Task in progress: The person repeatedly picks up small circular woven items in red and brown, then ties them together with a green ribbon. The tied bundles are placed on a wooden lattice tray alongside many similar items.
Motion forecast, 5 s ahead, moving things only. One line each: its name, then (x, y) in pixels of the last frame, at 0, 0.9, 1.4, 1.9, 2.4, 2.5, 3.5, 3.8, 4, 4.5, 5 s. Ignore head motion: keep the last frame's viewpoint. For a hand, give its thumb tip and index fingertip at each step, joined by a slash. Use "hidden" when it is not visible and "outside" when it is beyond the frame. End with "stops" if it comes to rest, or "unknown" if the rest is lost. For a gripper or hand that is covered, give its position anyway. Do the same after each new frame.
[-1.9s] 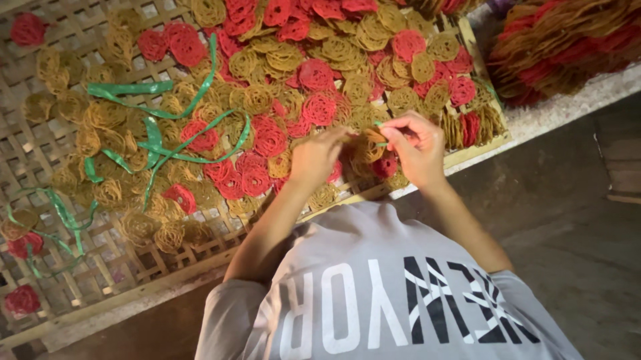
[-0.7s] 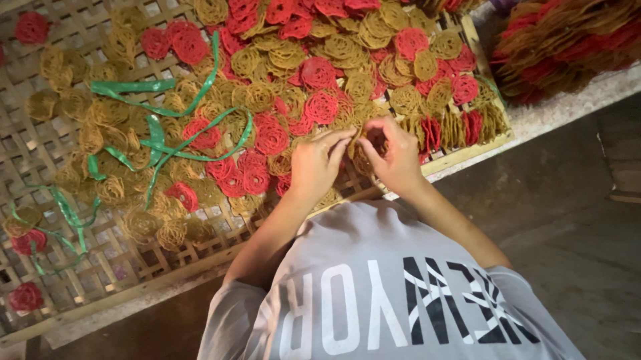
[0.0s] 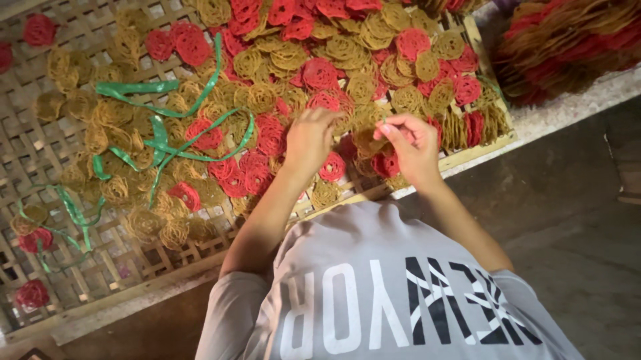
brown woven disc: (340, 120) (343, 128) (350, 128) (362, 136) (367, 142) (369, 141) (358, 139) (360, 146) (363, 147) hidden hidden
red woven disc: (324, 103) (324, 103) (324, 103) (324, 103) (324, 103) (324, 103) (324, 103) (326, 90) (326, 85) (346, 118) (346, 119)
left hand: (333, 128)/(345, 112) (327, 122)/(332, 112) (338, 126)/(341, 116) (347, 139)/(348, 132) (358, 143)/(362, 131) (358, 144)/(364, 133) (325, 113)/(328, 97) (322, 111)/(327, 83) (321, 99)/(321, 88) (339, 135)/(343, 120) (344, 136)/(342, 118)
right hand: (384, 128)/(381, 126) (362, 136)/(365, 135) (359, 137)/(363, 137) (363, 137)/(367, 136) (372, 142)/(375, 141) (374, 142)/(375, 143) (379, 129)/(377, 129) (381, 126)/(379, 125) (376, 132)/(373, 131) (360, 134)/(362, 131) (357, 135)/(360, 132)

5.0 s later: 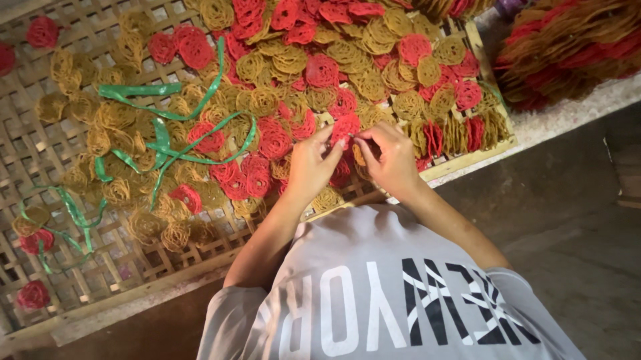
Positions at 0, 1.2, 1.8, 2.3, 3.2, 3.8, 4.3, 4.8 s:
green ribbon strung with red and brown discs: (453, 137) (453, 136) (434, 138) (434, 139) (439, 140) (432, 140) (434, 142) (414, 138)
red woven disc: (345, 129) (359, 148) (362, 161) (361, 161) hidden hidden hidden hidden
red woven disc: (340, 173) (340, 173) (327, 146) (345, 147) (363, 145) (358, 152) (356, 154) hidden
red woven disc: (343, 103) (343, 103) (343, 103) (343, 103) (343, 103) (343, 113) (353, 127) (378, 140)
left hand: (344, 141)/(342, 123) (346, 143)/(344, 132) (315, 139)/(315, 134) (332, 147)/(346, 133) (331, 114)/(348, 89) (325, 111)/(327, 106) (338, 132)/(345, 122) (336, 137)/(341, 134)
right hand: (358, 140)/(361, 138) (366, 142)/(363, 141) (355, 154)/(357, 151) (353, 146)/(358, 143) (381, 139)/(374, 138) (361, 133)/(363, 134) (356, 132)/(362, 132) (429, 121)/(434, 110)

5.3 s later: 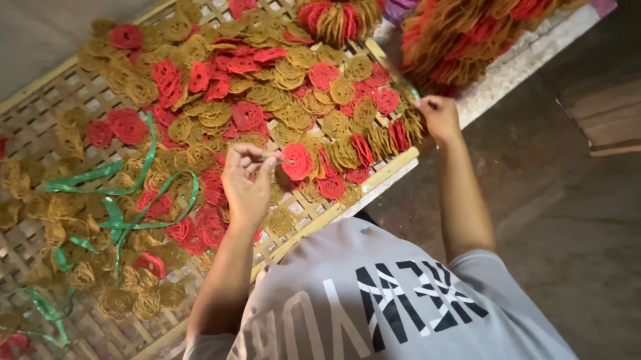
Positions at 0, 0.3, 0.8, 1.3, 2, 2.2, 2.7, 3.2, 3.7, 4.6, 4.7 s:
green ribbon strung with red and brown discs: (361, 149) (387, 129) (364, 140) (356, 150) (374, 158) (375, 160) (373, 157) (370, 147) stops
red woven disc: (296, 161) (352, 132) (300, 156) (299, 159) (311, 163) (314, 173) hidden hidden hidden hidden hidden
small stack of brown woven discs: (214, 115) (214, 115) (214, 115) (214, 115) (214, 115) (221, 128) (236, 160) (243, 169) (245, 161) hidden hidden
left hand: (271, 157)/(260, 151) (309, 110)/(277, 113) (257, 142)/(241, 141) (282, 150)/(275, 143) (299, 166)/(292, 157) (242, 137)/(244, 108) (237, 155)/(235, 144) (257, 172)/(242, 154) (223, 166)/(219, 168) (288, 184)/(290, 179) (287, 182)/(290, 177)
right hand: (418, 102)/(415, 107) (439, 91)/(425, 101) (431, 89)/(423, 101) (431, 93)/(430, 84) (312, 168)/(312, 168) (314, 165)/(312, 165) (311, 171)/(310, 172) (304, 177)/(305, 176) (305, 180)/(306, 179) (301, 178)/(300, 164) (306, 174)/(300, 159)

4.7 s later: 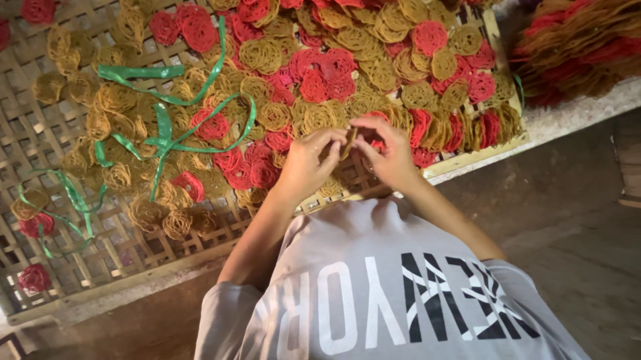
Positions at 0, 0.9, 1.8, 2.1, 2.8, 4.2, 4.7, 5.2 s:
brown woven disc: hidden (332, 121) (339, 124) (345, 122) (358, 129) hidden hidden hidden
brown woven disc: hidden hidden hidden hidden hidden (333, 126) (356, 125) (363, 132)
left hand: (339, 143)/(344, 138) (308, 127)/(314, 106) (332, 138)/(336, 122) (339, 140)/(341, 114) (340, 126)/(340, 123) (316, 122)/(324, 113) (334, 129)/(346, 126) (349, 136)/(358, 118)
right hand: (358, 140)/(357, 121) (367, 135)/(364, 134) (352, 134)/(355, 131) (350, 135)/(355, 130) (377, 130)/(377, 119) (352, 135)/(355, 134) (354, 137)/(357, 134) (367, 132)/(370, 131)

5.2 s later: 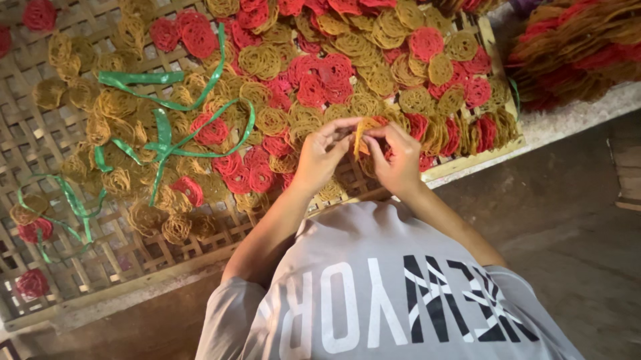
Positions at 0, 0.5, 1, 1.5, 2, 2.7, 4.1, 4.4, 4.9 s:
green ribbon strung with red and brown discs: (436, 135) (442, 136) (446, 143) (442, 138) stops
brown woven disc: hidden hidden hidden (347, 120) (357, 126) (364, 134) hidden hidden hidden
brown woven disc: hidden hidden hidden hidden hidden (318, 124) (345, 132) (339, 124) (340, 122)
left hand: (350, 140)/(358, 123) (360, 128)/(369, 123) (335, 128)/(343, 111) (333, 127)/(338, 118) (344, 130)/(352, 118) (316, 141)/(314, 103) (336, 132)/(345, 122) (335, 134)/(334, 111) (335, 133)/(334, 111)
right hand: (368, 137)/(371, 135) (387, 125)/(384, 111) (377, 133)/(370, 128) (358, 135)/(363, 134) (358, 133)/(366, 112) (371, 127)/(365, 124) (353, 134)/(356, 132) stops

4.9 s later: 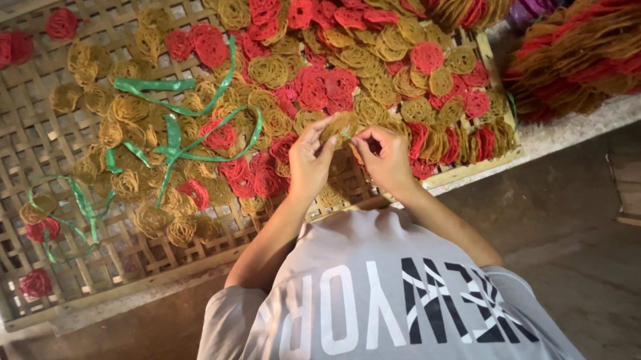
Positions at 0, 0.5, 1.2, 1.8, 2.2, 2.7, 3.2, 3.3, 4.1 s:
brown woven disc: (340, 128) (348, 130) (348, 129) (350, 139) (358, 141) (364, 136) hidden hidden hidden
brown woven disc: hidden hidden hidden hidden hidden (326, 160) (328, 132) (331, 131) (340, 131)
left hand: (335, 139)/(334, 118) (339, 140)/(342, 120) (340, 140)/(343, 121) (338, 143)/(350, 128) (340, 138)/(346, 134) (332, 168)/(323, 141) (313, 131)/(318, 125) (316, 131)/(320, 125) (331, 134)/(330, 124)
right hand: (354, 139)/(357, 141) (355, 138)/(359, 137) (356, 136)/(359, 134) (357, 139)/(362, 137) (374, 136)/(372, 123) (376, 133)/(371, 132) (347, 150)/(350, 150) (347, 148)/(349, 148) (348, 143)/(351, 143)

